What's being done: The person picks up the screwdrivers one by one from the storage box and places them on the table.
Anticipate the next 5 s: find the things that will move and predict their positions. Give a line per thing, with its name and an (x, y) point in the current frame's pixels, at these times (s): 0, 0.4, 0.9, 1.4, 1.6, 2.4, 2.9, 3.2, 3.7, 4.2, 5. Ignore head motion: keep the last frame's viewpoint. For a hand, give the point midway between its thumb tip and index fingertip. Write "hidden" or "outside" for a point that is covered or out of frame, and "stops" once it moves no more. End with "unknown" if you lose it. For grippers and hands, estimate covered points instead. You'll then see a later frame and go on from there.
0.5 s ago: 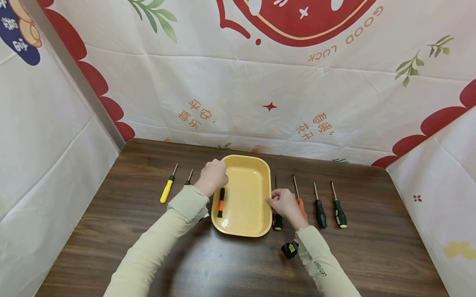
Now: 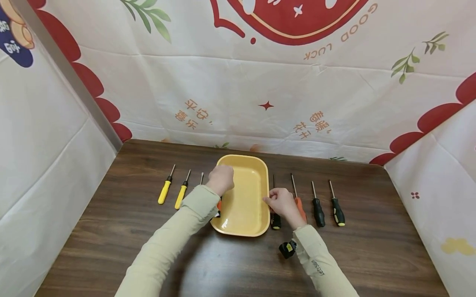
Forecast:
slim black and orange screwdriver: (220, 202) hidden hidden hidden hidden hidden (226, 197) (221, 192) (202, 181) (176, 179) (160, 168)
left hand: (236, 181) (238, 185) (239, 185) (239, 184) (238, 185) (240, 184) (236, 185) (232, 181) (214, 171) (188, 168) (167, 171)

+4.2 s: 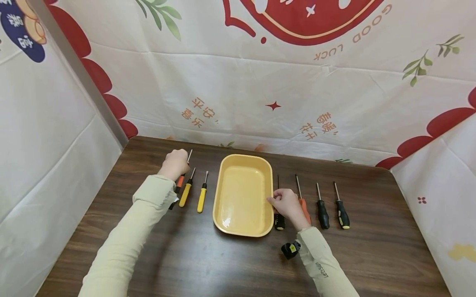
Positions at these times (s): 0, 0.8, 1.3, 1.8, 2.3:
slim black and orange screwdriver: (181, 177) (166, 166) stops
left hand: (194, 167) (173, 169) (170, 171) stops

